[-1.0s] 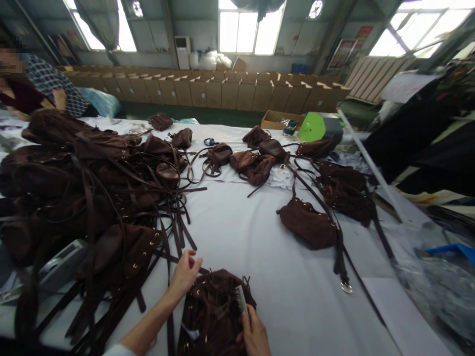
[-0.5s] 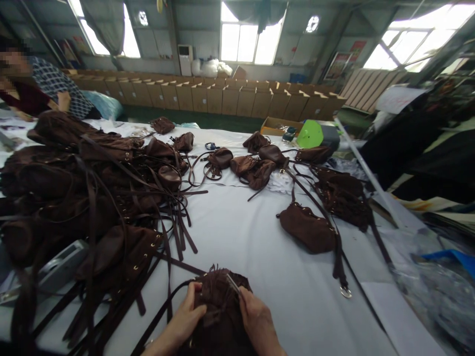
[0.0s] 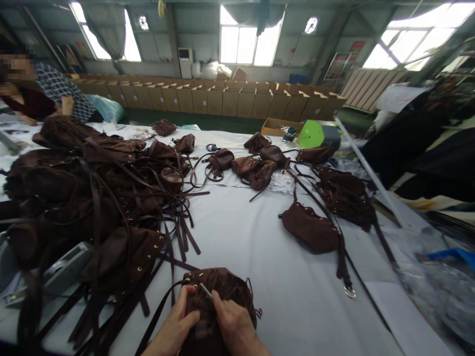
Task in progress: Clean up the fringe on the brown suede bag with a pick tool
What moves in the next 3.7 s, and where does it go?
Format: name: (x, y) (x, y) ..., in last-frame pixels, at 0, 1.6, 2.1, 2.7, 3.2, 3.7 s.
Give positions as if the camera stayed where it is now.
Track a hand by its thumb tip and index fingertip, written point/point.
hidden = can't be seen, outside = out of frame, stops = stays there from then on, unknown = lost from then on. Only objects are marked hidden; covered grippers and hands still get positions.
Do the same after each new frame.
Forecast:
brown suede fringed bag: (215, 307) (214, 289) (225, 294) (212, 300) (214, 299) (214, 294)
small metal pick tool: (207, 292) (229, 264) (242, 261) (222, 275) (237, 272) (253, 270)
left hand: (197, 310)/(196, 291) (230, 273)/(233, 283) (223, 269)/(223, 279) (221, 271)/(220, 282) (194, 288)/(193, 285) (193, 284)/(200, 277)
right hand: (220, 306)/(211, 290) (235, 267)/(227, 257) (241, 261)/(243, 259) (232, 286)/(222, 277) (249, 288)/(242, 290) (260, 281)/(250, 272)

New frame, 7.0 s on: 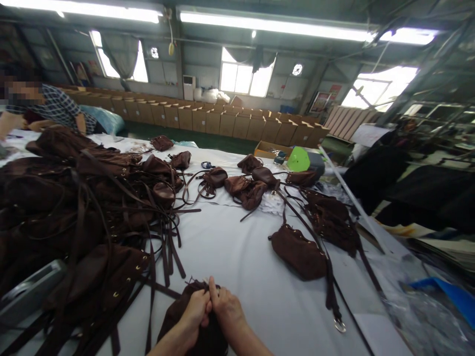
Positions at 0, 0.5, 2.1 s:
small metal pick tool: (211, 282) (246, 259) (229, 316)
right hand: (221, 296)/(211, 279) (249, 277)/(242, 261) (215, 313)/(212, 333)

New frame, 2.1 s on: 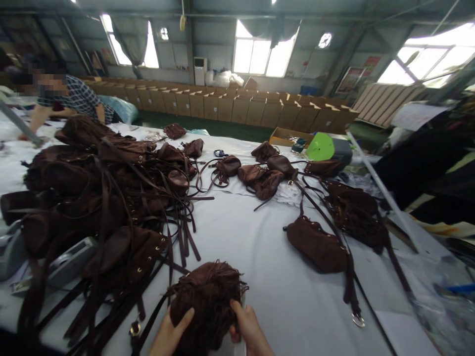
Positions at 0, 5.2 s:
small metal pick tool: (243, 301) (283, 303)
right hand: (230, 296)/(227, 314) (285, 306)/(277, 301)

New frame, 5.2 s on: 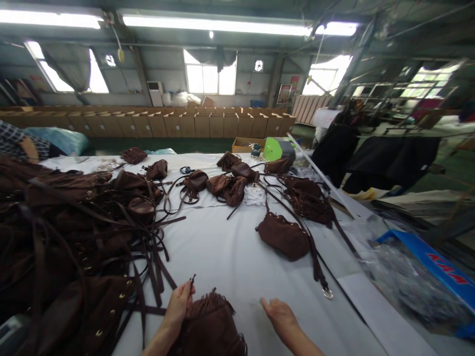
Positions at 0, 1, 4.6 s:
brown suede fringed bag: hidden (209, 321) (218, 333)
small metal pick tool: (262, 302) (221, 312) (255, 272)
right hand: (264, 304)/(257, 301) (223, 310)/(216, 326) (269, 287)/(259, 275)

